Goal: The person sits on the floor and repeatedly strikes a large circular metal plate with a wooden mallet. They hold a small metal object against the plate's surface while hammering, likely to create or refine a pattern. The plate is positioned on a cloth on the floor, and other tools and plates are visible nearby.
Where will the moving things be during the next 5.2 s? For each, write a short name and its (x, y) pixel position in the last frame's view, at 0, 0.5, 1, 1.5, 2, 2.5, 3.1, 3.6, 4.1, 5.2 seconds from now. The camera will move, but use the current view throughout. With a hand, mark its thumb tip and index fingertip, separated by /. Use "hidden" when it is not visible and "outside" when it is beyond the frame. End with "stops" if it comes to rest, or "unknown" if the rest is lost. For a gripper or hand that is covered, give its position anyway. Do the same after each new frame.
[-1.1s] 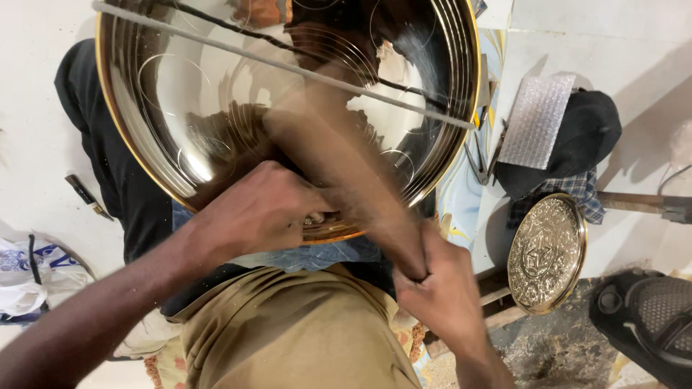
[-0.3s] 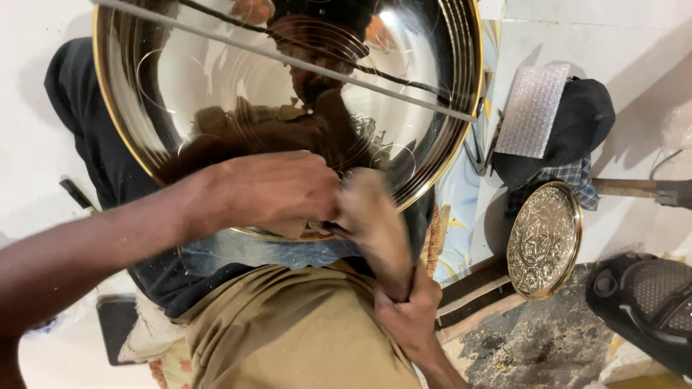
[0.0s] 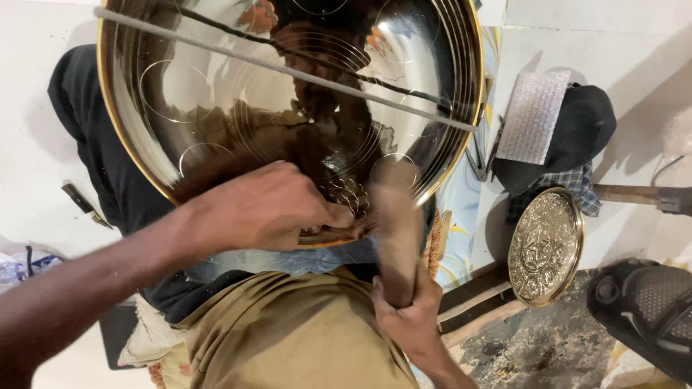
wooden mallet stick: (396, 229) (334, 150) (259, 123) (357, 129) (337, 133) (328, 176) (376, 175) (375, 184) (280, 97) (315, 164)
small metal chisel: hidden (304, 212) (294, 204) (327, 197) (328, 205) (330, 209) (332, 214) (295, 193) (286, 205) (316, 211)
left hand: (303, 222)/(331, 223) (284, 233)/(311, 193) (289, 242)/(287, 199) (299, 218)/(331, 180) (294, 223)/(330, 192) (302, 233)/(330, 198) (297, 231)/(339, 204) (288, 205)/(309, 181) (275, 216)/(284, 191) (288, 237)/(318, 198)
right hand: (382, 279)/(398, 262) (408, 247)/(412, 212) (406, 224)/(401, 185) (387, 248)/(394, 218) (401, 239)/(411, 205) (413, 251)/(428, 220) (405, 254)/(416, 229) (381, 268)/(398, 255) (369, 220)/(381, 185) (397, 250)/(408, 210)

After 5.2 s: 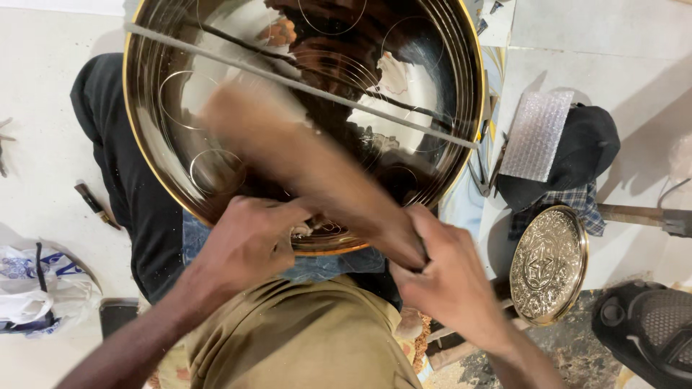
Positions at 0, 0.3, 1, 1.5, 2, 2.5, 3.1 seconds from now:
wooden mallet stick: (316, 175) (365, 197) (401, 189) (333, 154) (256, 130) (272, 137) (401, 177)
small metal chisel: (315, 221) (323, 223) (291, 191) (305, 205) (312, 209) (326, 213) (361, 221)
left hand: (286, 246)/(318, 208) (284, 234)/(333, 210) (304, 211)/(304, 189) (292, 219)/(306, 191) (304, 218)/(310, 203) (314, 232)/(327, 210) (323, 237)/(372, 209)
right hand: (393, 263)/(405, 224) (385, 278)/(402, 265) (360, 279)/(375, 262) (371, 253)/(388, 228) (419, 234)/(413, 193) (425, 240)/(426, 200) (442, 267)/(450, 235)

